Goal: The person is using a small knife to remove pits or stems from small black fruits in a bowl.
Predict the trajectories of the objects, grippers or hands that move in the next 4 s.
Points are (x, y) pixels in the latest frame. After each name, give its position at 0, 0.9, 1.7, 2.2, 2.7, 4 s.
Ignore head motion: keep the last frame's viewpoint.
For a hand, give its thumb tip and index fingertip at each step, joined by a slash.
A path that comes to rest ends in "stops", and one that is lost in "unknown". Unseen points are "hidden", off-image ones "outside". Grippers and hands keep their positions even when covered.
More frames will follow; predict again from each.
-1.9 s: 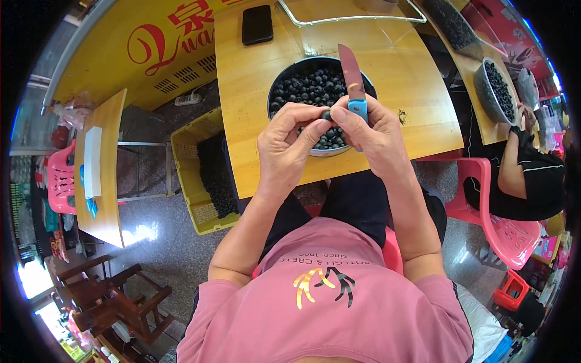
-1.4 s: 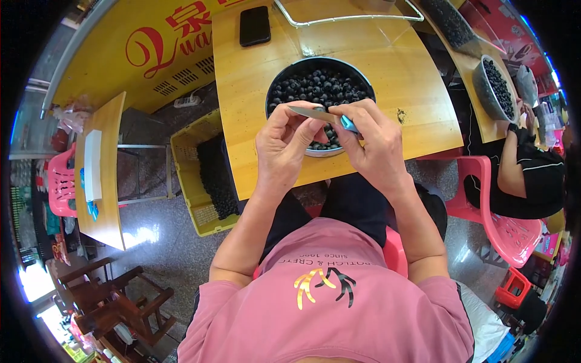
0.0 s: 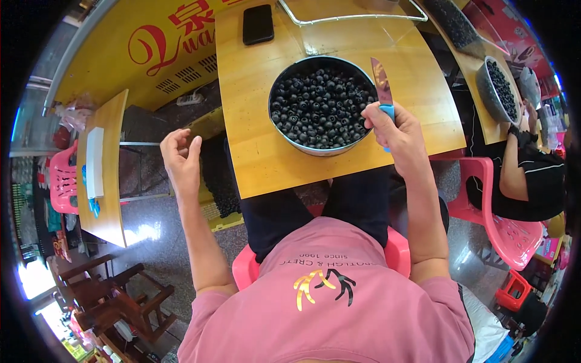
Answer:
small knife with blue handle: (385, 99) (375, 101) (368, 95) (366, 92) (359, 91) (358, 92)
small black fruit: hidden hidden (337, 107) (338, 111) (331, 111) (327, 116)
left hand: (196, 135)/(189, 127) (320, 103)/(323, 93) (335, 118)/(334, 103) (337, 118)/(338, 104) (331, 119)/(330, 108) (327, 125)/(326, 114)
right hand: (370, 110)/(365, 113) (361, 110)/(355, 114) (346, 106)/(343, 109) (346, 103)/(343, 106) (343, 105)/(338, 106) (338, 109)/(333, 105)

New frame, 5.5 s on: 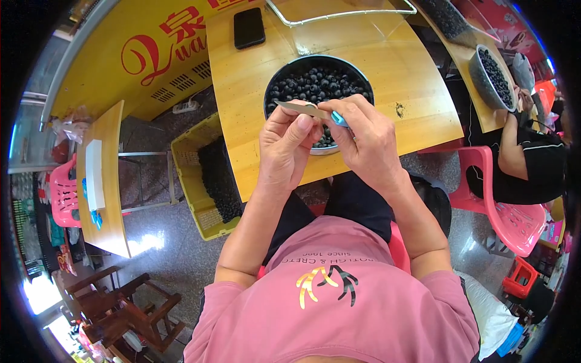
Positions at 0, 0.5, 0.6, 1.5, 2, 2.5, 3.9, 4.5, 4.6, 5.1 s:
small knife with blue handle: (320, 113) (337, 97) (335, 97) (377, 95) (371, 96) (380, 108) (360, 102) (339, 118) (339, 118) (366, 97)
small black fruit: (310, 107) (316, 118) (314, 122) hidden hidden hidden hidden hidden hidden hidden
small black fruit: hidden hidden hidden hidden hidden hidden (333, 113) (330, 117) (331, 116) (326, 140)
left hand: (304, 117)/(308, 108) (311, 127)/(312, 116) (309, 130)/(311, 118) (314, 109)/(319, 99) (306, 103)/(307, 97) (319, 106)/(317, 98) (330, 120)/(332, 108) (326, 121)/(329, 114) (326, 121)/(329, 113) (320, 140)/(324, 130)
right hand: (334, 118)/(332, 105) (327, 118)/(321, 107) (324, 119)/(314, 110) (367, 101)/(358, 100) (363, 104)/(352, 103) (369, 119)/(358, 116) (348, 108)/(340, 120) (345, 127)/(345, 115) (346, 127)/(345, 114) (360, 112)/(360, 103)

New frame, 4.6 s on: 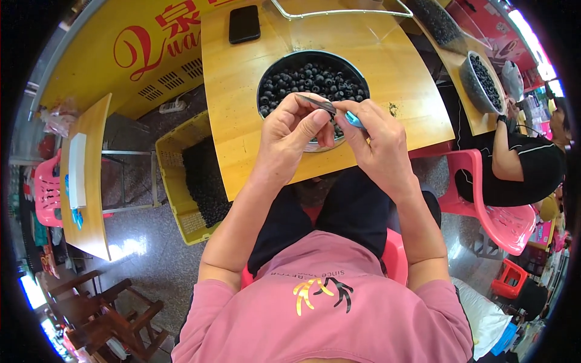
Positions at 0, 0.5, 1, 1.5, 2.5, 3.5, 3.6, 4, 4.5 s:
small knife with blue handle: (336, 112) (363, 91) (365, 99) (411, 95) (389, 99) (372, 94) (373, 92) (363, 86) (358, 84)
small black fruit: (328, 108) (323, 130) (326, 119) (184, 145) hidden hidden hidden hidden hidden
left hand: (323, 112)/(326, 106) (317, 130)/(321, 121) (323, 129)/(325, 110) (186, 147)/(181, 139) (296, 94)/(294, 88) (338, 115)/(345, 91) (340, 114)/(346, 92) (335, 108)/(331, 99) (326, 109)/(323, 101)
right hand: (343, 121)/(342, 107) (357, 107)/(356, 98) (342, 116)/(335, 117) (395, 99)/(387, 103) (372, 108)/(364, 107) (351, 104)/(344, 100) (350, 101)/(345, 96) (346, 97)/(340, 92) (345, 96)/(335, 94)

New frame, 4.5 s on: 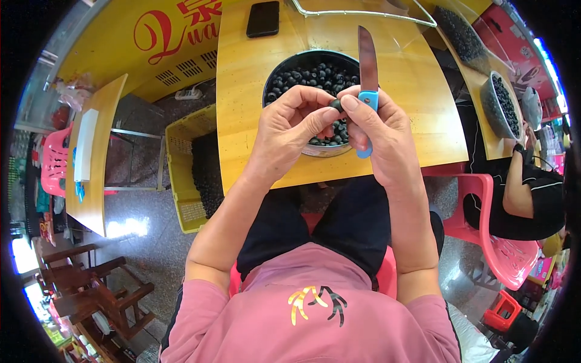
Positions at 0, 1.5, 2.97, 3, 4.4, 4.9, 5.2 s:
small knife with blue handle: (369, 88) (365, 92) (404, 104) (403, 103) (365, 92) (339, 112) (338, 112)
small black fruit: hidden hidden hidden hidden (332, 115) (328, 105) (327, 104)
left hand: (332, 112)/(331, 103) (322, 119)/(322, 102) (325, 102)/(331, 93) (327, 104)/(332, 94) (334, 126)/(333, 110) (325, 115)/(324, 102) (324, 118)/(323, 103)
right hand: (353, 99)/(344, 97) (343, 107)/(336, 104) (389, 110)/(382, 110) (386, 110)/(380, 109) (345, 106)/(337, 101) (351, 120)/(350, 107) (353, 118)/(350, 102)

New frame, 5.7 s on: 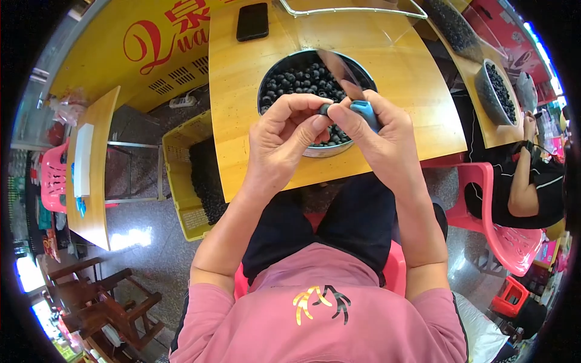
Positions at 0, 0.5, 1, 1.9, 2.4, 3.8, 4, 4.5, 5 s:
small knife with blue handle: (355, 94) (343, 93) (324, 112) (370, 91) (374, 98) (364, 95) (343, 114) (337, 118) (358, 97)
left hand: (321, 121)/(321, 106) (314, 121)/(317, 107) (310, 118)/(311, 104) (234, 118)/(231, 111) (310, 98)/(308, 91) (325, 123)/(327, 111) (321, 120)/(322, 109) (319, 119)/(320, 109) (317, 123)/(322, 111)
right hand: (336, 113)/(336, 108) (334, 113)/(333, 110) (336, 120)/(334, 108) (374, 103)/(373, 95) (369, 109)/(368, 101) (348, 110)/(337, 105) (348, 121)/(345, 107) (351, 121)/(343, 105) (343, 116)/(337, 105)

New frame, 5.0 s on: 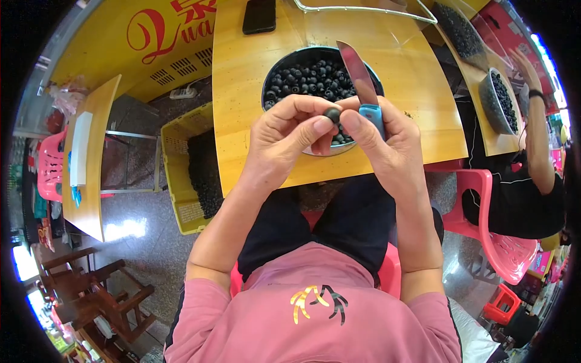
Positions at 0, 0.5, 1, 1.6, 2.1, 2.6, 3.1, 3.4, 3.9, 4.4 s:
small knife with blue handle: (368, 98) (393, 93) (402, 104) (384, 99) (374, 99) (374, 97) (375, 95) (372, 97) (343, 121) (380, 101)
small black fruit: (332, 115) (215, 121) hidden hidden hidden hidden hidden hidden hidden hidden
left hand: (324, 121)/(329, 109) (215, 132)/(213, 120) (300, 108)/(296, 103) (322, 113)/(327, 102) (326, 120)/(325, 99) (333, 125)/(335, 109) (331, 128)/(331, 113) (330, 129)/(330, 114) (326, 124)/(325, 108) (325, 132)/(326, 118)
right hand: (351, 116)/(344, 104) (375, 101)/(363, 101) (388, 110)/(379, 105) (369, 109)/(358, 104) (352, 113)/(344, 110) (346, 115)/(346, 106) (349, 114)/(345, 108) (352, 112)/(344, 108) (352, 128)/(351, 115) (366, 114)/(367, 105)

